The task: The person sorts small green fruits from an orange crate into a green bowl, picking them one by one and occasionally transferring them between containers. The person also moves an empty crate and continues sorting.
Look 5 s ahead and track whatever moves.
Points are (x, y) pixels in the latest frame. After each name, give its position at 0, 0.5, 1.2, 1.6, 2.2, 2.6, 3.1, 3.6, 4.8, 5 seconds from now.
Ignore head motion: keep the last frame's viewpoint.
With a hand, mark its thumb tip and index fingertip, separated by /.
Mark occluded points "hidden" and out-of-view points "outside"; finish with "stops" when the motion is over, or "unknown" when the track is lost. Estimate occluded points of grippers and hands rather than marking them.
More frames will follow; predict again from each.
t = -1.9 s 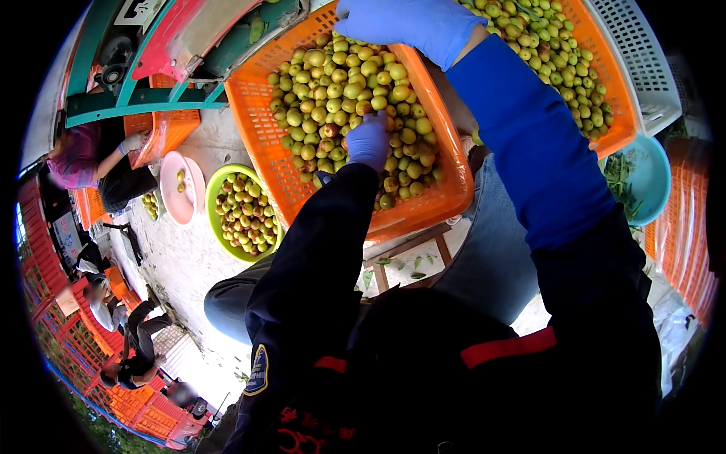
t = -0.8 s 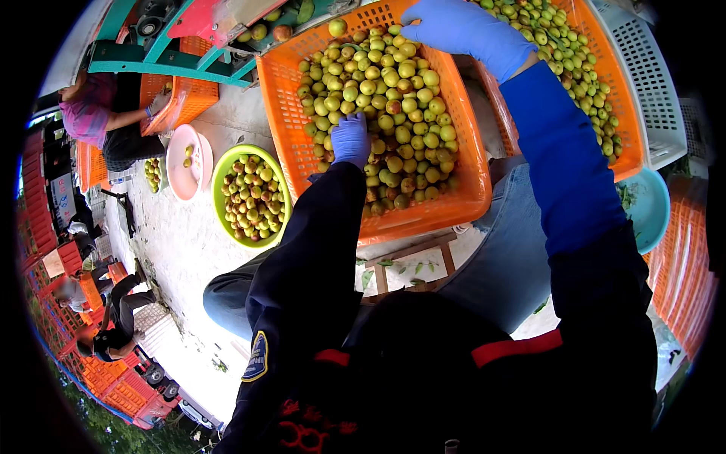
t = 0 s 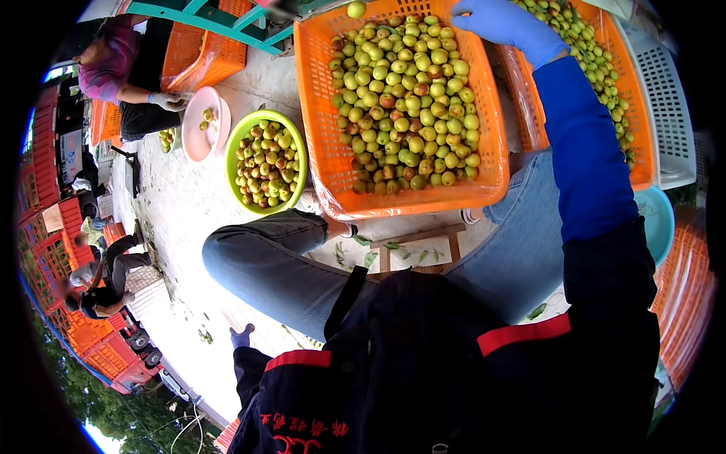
handful of green fruits: hidden hidden hidden (445, 164) (392, 95) (400, 124) (396, 126) (396, 141) (285, 136) (258, 171)
left hand: (245, 322)/(228, 325) (228, 178)/(219, 159) (445, 187)/(449, 187) (441, 170)/(449, 164) (396, 108)/(393, 96) (404, 130)/(396, 119) (391, 142)/(402, 129) (389, 131)/(406, 123) (273, 121)/(290, 117) (268, 165)/(252, 155)
right hand: (456, 25)/(463, 27) (453, 21)/(464, 30) (453, 14)/(462, 34) (449, 14)/(460, 23) (444, 21)/(450, 21) (446, 13)/(452, 19) (448, 16)/(453, 28) (442, 20)/(444, 11) (443, 25)/(445, 15) (448, 26)/(450, 17)

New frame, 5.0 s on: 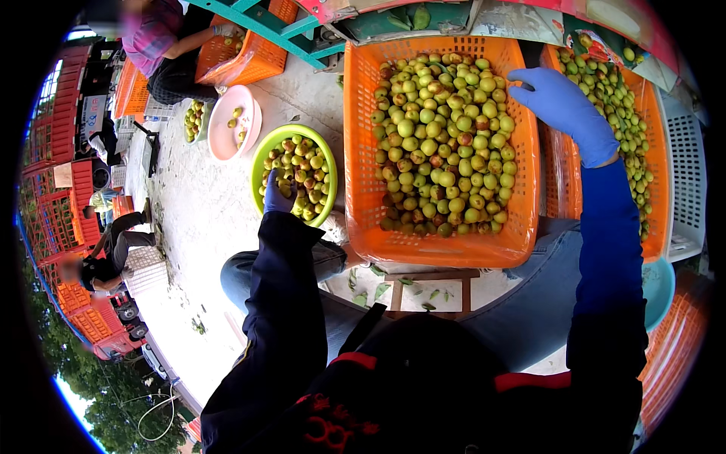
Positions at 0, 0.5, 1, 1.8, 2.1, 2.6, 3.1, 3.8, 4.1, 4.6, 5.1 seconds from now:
handful of green fruits: hidden hidden hidden hidden (455, 101) (445, 178) (376, 177) (322, 152) hidden hidden hidden
left hand: (296, 181)/(280, 167) (370, 110)/(369, 97) (455, 108)/(451, 95) (472, 107)/(475, 98) (469, 127)/(473, 113) (435, 156)/(458, 151) (363, 163)/(379, 139) (330, 151)/(325, 140) (390, 143)/(389, 138) (462, 145)/(469, 133) (475, 153)/(471, 147)
right hand: (514, 91)/(514, 78) (513, 87)/(514, 71) (509, 84)/(512, 70) (508, 75)/(510, 65) (509, 73)/(512, 64) (510, 74)/(512, 65) (517, 81)/(518, 67) (513, 82)/(514, 68) (510, 82)/(511, 69) (505, 78)/(508, 66) (506, 75)/(509, 66)

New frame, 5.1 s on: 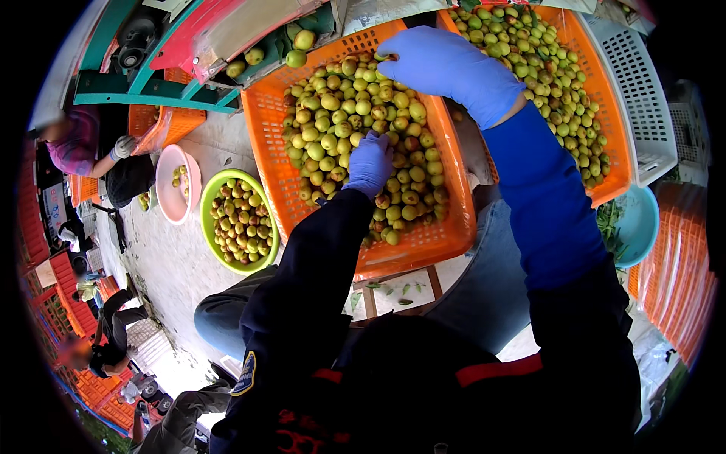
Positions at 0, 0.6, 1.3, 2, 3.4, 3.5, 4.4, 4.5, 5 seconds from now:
handful of green fruits: (386, 141) (366, 166) (342, 199) hidden (226, 240) hidden hidden hidden hidden
left hand: (393, 149)/(387, 145) (422, 119)/(419, 108) (341, 182)/(347, 180) (343, 107)/(338, 105) (207, 235)/(217, 235) (197, 225)/(209, 231) (205, 213)/(202, 195) (210, 214)/(210, 198) (242, 222)/(241, 204)
right hand: (382, 69)/(388, 55) (382, 69)/(386, 56) (383, 73)/(387, 60) (382, 74)/(387, 61) (395, 80)/(397, 64) (397, 79)/(400, 63) (345, 225)/(344, 218) (338, 247)/(337, 242) (373, 231)/(374, 225)

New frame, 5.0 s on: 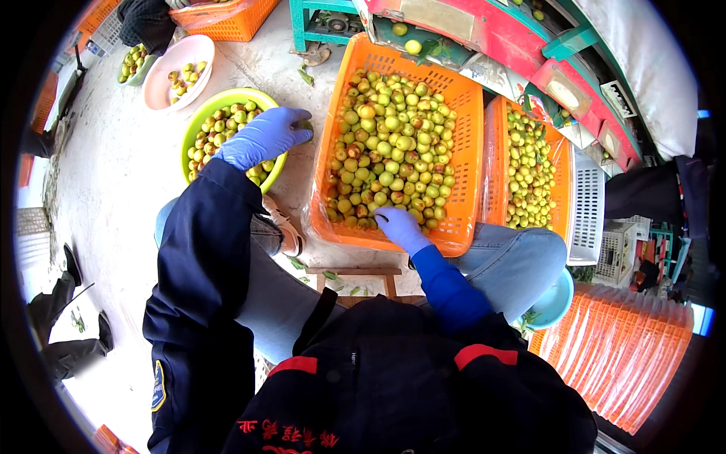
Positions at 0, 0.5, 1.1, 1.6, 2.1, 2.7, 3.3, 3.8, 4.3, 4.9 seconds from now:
three green fruits: hidden hidden hidden hidden hidden hidden hidden (450, 184) (490, 171) hidden
left hand: (308, 133)/(310, 119) (308, 152)/(297, 137) (289, 163)/(282, 161) (300, 171)/(290, 164) (299, 167)/(288, 164) (305, 167)/(296, 160) (301, 167)/(293, 160) (304, 167)/(295, 160) (311, 166)/(303, 161) (307, 160)/(298, 158)
right hand: (380, 217)/(378, 214) (422, 194)/(420, 192) (418, 202)/(413, 201) (462, 157)/(473, 157) (443, 148)/(444, 146) (422, 192)/(423, 188) (426, 200)/(423, 198) (441, 187)/(457, 179) (507, 170)/(488, 156) (560, 211)/(562, 206)

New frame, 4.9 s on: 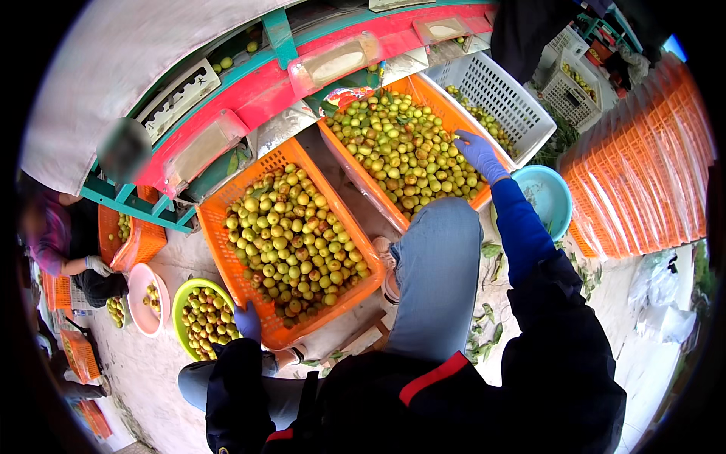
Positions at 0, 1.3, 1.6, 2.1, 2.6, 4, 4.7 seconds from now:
red hinged chute flap: (335, 64) (334, 64) (337, 73) (342, 92) stops
handful of yellow-green fruits: hidden hidden hidden hidden hidden (314, 327) (315, 286)
left hand: (247, 302)/(244, 304) (244, 310)/(236, 309) (245, 312)/(237, 311) (243, 313)/(235, 310) (241, 300)/(226, 291) (298, 304)/(319, 298) (307, 265)/(319, 261)
right hand: (450, 146)/(452, 136) (341, 46)/(340, 34) (363, 63)/(364, 50) (383, 133)/(382, 127) (393, 175)/(390, 173) (399, 220)/(390, 203) (354, 175)/(350, 164)

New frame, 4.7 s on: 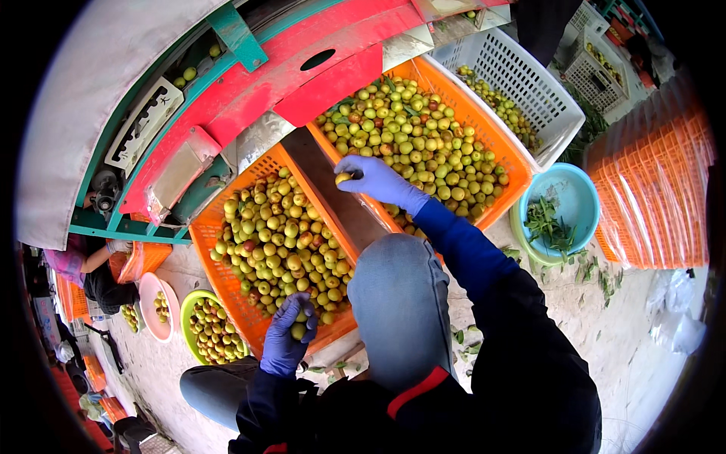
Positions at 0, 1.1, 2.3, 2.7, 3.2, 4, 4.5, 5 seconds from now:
green bowl of fruit: (213, 330) (213, 330) (213, 330) (213, 330) (213, 330) (216, 331) (161, 350) hidden
orange crate of green fruit: (417, 148) (421, 148) (527, 297) (632, 202) stops
handful of yellow-green fruits: (301, 322) (237, 356) (124, 349) outside hidden hidden hidden hidden
left hand: (292, 301)/(306, 294) (222, 352)/(228, 336) (108, 349)/(115, 325) outside (219, 389)/(212, 387) (223, 369)/(217, 361) (155, 391)/(146, 372) unknown
right hand: (348, 186)/(344, 172) (486, 196)/(483, 200) (532, 325)/(527, 324) (572, 219)/(569, 213) (244, 240)/(240, 231) (241, 302)/(242, 296) (191, 328)/(191, 318) outside

